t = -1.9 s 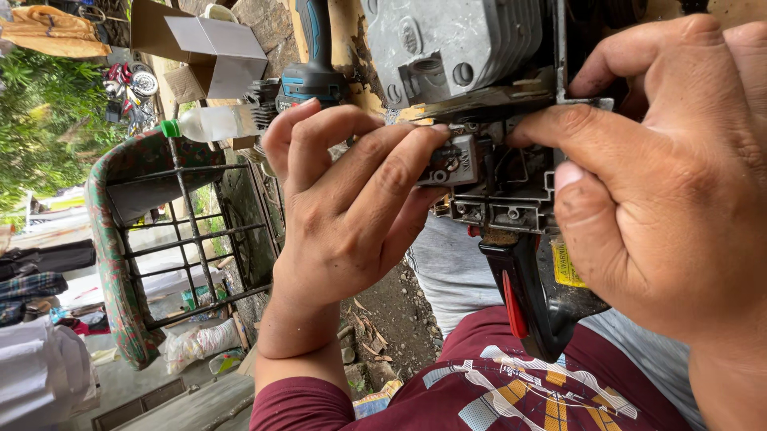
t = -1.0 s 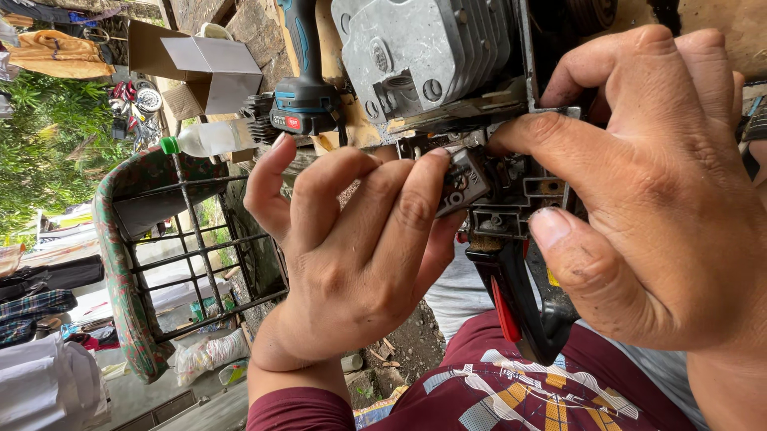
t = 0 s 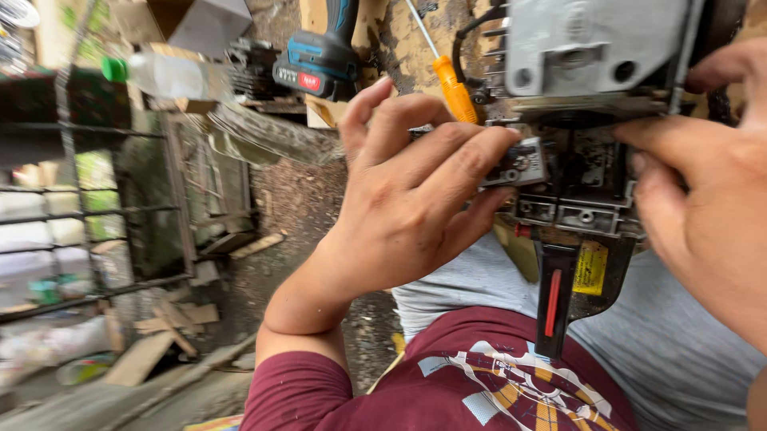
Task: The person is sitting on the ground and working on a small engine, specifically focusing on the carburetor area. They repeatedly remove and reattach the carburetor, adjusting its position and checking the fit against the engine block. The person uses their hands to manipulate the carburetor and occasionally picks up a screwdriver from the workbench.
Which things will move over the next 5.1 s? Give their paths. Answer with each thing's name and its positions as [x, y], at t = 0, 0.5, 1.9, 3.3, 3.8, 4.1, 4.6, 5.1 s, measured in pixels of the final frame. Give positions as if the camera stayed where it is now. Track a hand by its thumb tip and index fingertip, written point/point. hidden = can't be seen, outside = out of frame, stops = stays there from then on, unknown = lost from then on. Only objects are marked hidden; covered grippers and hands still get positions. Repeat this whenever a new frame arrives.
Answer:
small metal carburetor: [519, 163] [498, 179] [512, 174] [512, 166] [508, 162] [503, 161] [503, 162] [523, 173]
left hand: [499, 188]/[513, 129] [477, 196]/[481, 148] [492, 192]/[502, 138] [494, 192]/[508, 135] [488, 186]/[503, 126] [488, 182]/[495, 127] [496, 180]/[496, 129] [517, 200]/[517, 141]
right hand: [649, 161]/[635, 125] [613, 174]/[615, 146] [613, 199]/[604, 181] [574, 172]/[584, 146] [571, 172]/[583, 148] [574, 173]/[585, 145] [586, 180]/[590, 144] [587, 186]/[591, 136]

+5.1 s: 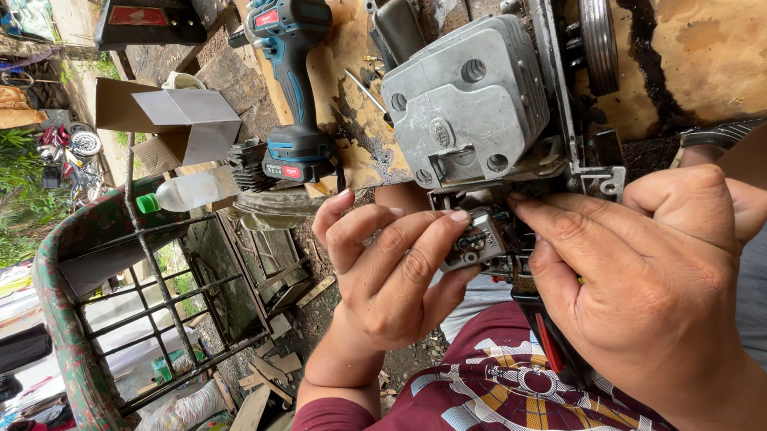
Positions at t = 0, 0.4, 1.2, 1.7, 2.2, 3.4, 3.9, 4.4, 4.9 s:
small metal carburetor: [475, 239] [485, 245] [473, 234] [476, 229] [473, 218] [470, 227] [470, 220] stops
left hand: [479, 262]/[458, 217] [489, 265]/[464, 222] [457, 253]/[457, 209] [467, 249]/[459, 203] [473, 237]/[455, 193] [470, 244]/[443, 205] [468, 237]/[444, 198] [455, 235]/[428, 200] [455, 237]/[431, 206]
right hand: [541, 238]/[523, 200] [539, 238]/[526, 202] [535, 239]/[521, 206] [543, 228]/[534, 192] [541, 224]/[530, 200] [527, 245]/[548, 223] [538, 237]/[561, 225] [560, 241]/[560, 217] [556, 237]/[568, 213]

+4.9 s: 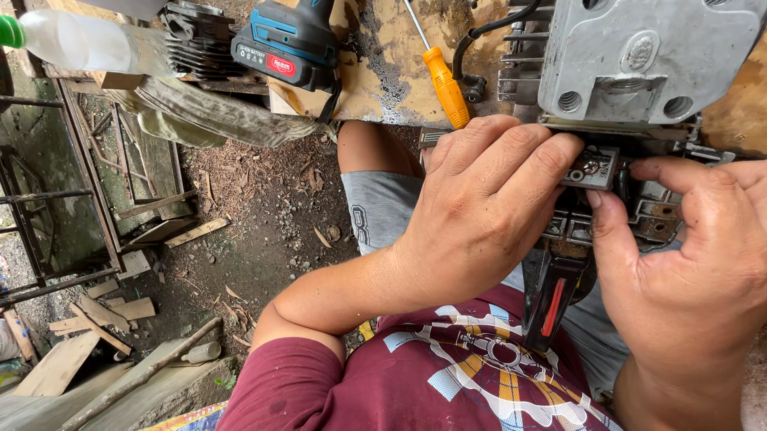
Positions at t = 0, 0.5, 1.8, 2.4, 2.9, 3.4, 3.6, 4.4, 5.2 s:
small metal carburetor: [592, 168] [581, 176] [590, 197] [581, 201] [649, 245] [677, 245] [671, 242] [598, 211] [560, 199]
left hand: [550, 187]/[568, 142] [545, 187]/[562, 144] [534, 206]/[544, 164] [533, 214]/[526, 171] [461, 190]/[432, 147] [454, 192]/[429, 153] [464, 198]/[442, 155] [525, 222]/[528, 181] [521, 218]/[538, 169]
right hand: [603, 210]/[644, 188] [606, 229]/[646, 195] [615, 229]/[643, 201] [606, 235]/[645, 201] [668, 279]/[718, 253] [683, 272]/[741, 255] [674, 268]/[733, 255] [628, 242]/[671, 210] outside

